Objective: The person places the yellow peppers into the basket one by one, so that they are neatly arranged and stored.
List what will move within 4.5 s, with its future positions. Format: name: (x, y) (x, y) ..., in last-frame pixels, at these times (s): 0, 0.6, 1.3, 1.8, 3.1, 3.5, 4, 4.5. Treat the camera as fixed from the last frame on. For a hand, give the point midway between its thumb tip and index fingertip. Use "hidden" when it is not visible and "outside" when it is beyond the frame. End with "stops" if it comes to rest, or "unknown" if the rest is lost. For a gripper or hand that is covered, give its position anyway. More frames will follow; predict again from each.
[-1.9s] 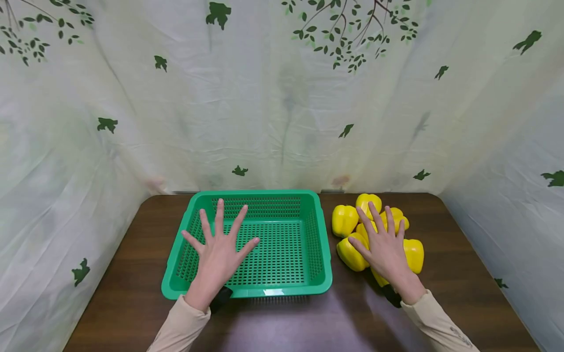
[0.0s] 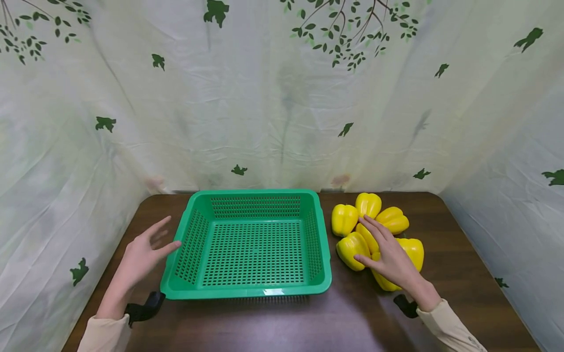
yellow bell pepper: (352, 251) (352, 251) (352, 251) (352, 251) (351, 248) (351, 243) (351, 234) (340, 225)
left hand: (169, 228) (166, 229) (176, 233) (180, 231) stops
right hand: (349, 238) (348, 244) (346, 248) (345, 250) (344, 246) (346, 241) (345, 232) (334, 224)

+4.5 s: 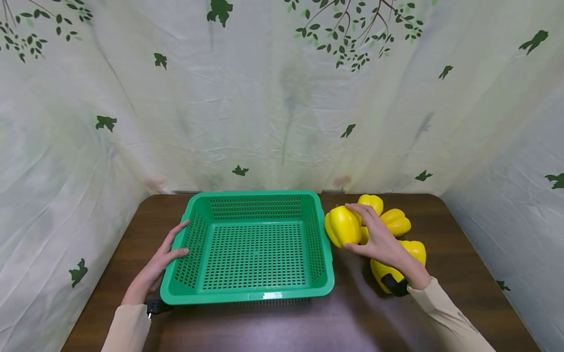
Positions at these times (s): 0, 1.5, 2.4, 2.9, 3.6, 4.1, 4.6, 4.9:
yellow bell pepper: (343, 227) (281, 220) (253, 220) (241, 225) (226, 225) (220, 225) stops
right hand: (337, 226) (273, 218) (244, 219) (231, 223) (215, 221) (209, 222) (208, 224) (208, 226)

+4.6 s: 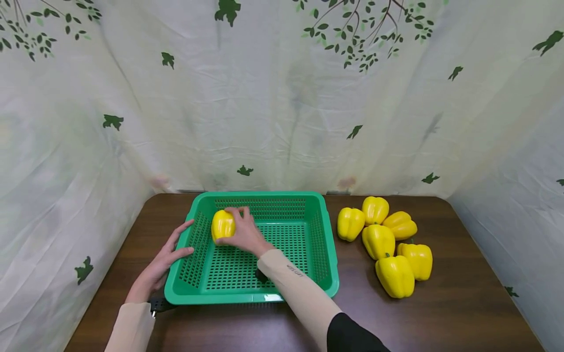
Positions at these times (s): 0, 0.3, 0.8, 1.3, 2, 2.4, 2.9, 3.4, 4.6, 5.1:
right hand: (212, 224) (212, 226) (217, 226) (224, 222) (245, 213) (261, 207) (283, 204) (309, 203) (348, 216) (347, 217)

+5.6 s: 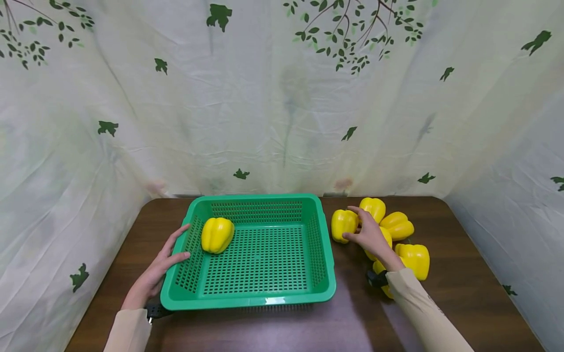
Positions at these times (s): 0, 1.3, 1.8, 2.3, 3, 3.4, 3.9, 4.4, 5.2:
yellow bell pepper: (345, 226) (339, 227) (340, 224) (343, 218) (338, 215) (324, 215) (305, 215) (293, 216) (268, 218)
right hand: (338, 221) (331, 225) (333, 222) (337, 215) (330, 212) (317, 212) (298, 212) (286, 213) (261, 216)

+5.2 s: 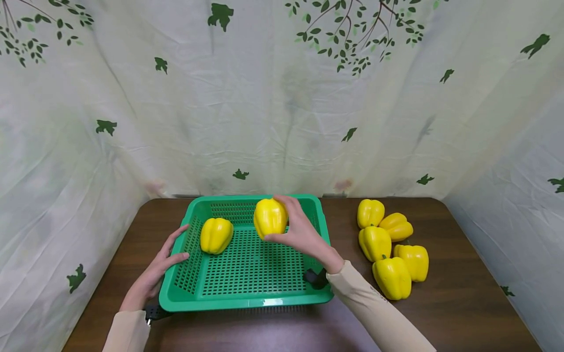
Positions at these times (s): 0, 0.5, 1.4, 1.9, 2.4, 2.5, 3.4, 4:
yellow bell pepper: (270, 219) (260, 221) (255, 223) (250, 225) (248, 226) (247, 227) (243, 233) (244, 234)
right hand: (261, 217) (250, 219) (243, 220) (239, 224) (235, 225) (235, 226) (234, 229) (238, 225)

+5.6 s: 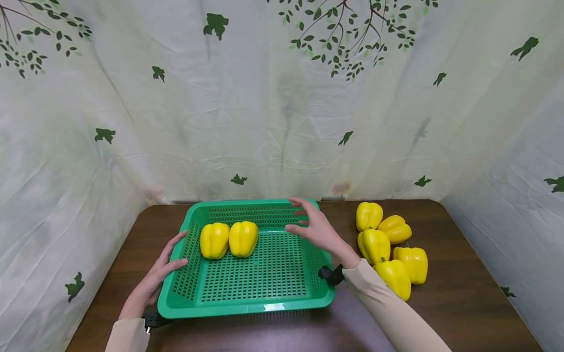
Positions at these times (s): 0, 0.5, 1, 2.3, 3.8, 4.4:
yellow bell pepper: (374, 245) (374, 245) (374, 245) (374, 245) (367, 246) (354, 241)
right hand: (280, 212) (302, 210) (317, 210) (358, 222) (355, 238) (343, 233)

